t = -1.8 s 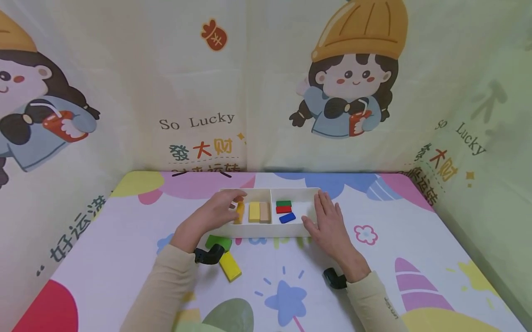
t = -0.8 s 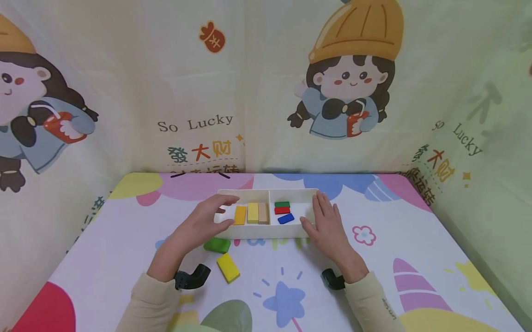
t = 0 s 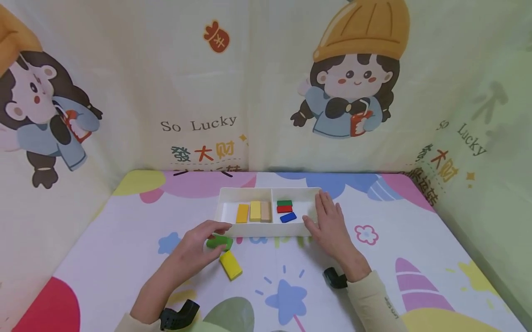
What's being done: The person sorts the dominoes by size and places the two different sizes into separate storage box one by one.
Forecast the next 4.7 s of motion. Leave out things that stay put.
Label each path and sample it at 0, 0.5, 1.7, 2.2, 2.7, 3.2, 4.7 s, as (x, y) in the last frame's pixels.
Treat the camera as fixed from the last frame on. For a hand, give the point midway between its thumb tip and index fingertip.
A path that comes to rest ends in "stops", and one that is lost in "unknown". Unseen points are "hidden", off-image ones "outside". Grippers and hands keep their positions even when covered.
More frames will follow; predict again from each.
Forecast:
large bright yellow domino: (230, 266) (230, 266) (240, 269) (252, 261) (251, 260) (252, 255) (231, 209)
left hand: (226, 240) (228, 256) (244, 271) (254, 263) (254, 264) (254, 260) (231, 210)

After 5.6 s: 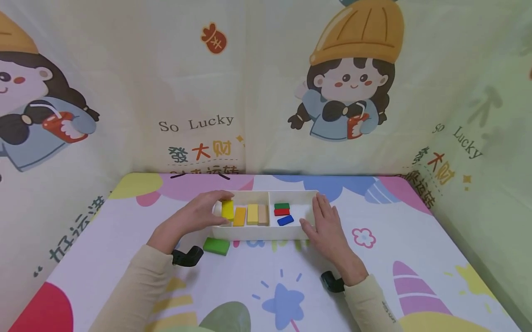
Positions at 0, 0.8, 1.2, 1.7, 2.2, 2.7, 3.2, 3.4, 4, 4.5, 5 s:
left hand: (229, 211) (231, 213) (230, 210) (222, 214) (215, 232) (209, 237) (209, 242) (209, 247) (213, 255) (214, 258) (217, 257)

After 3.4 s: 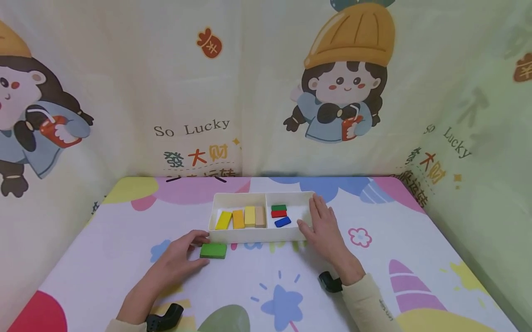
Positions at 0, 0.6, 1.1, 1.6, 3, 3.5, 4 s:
large light green domino: (214, 250) (214, 254) (216, 256) (220, 256) (237, 220) (241, 220) hidden
left hand: (207, 251) (211, 259) (213, 262) (216, 261) (232, 224) (237, 223) unknown

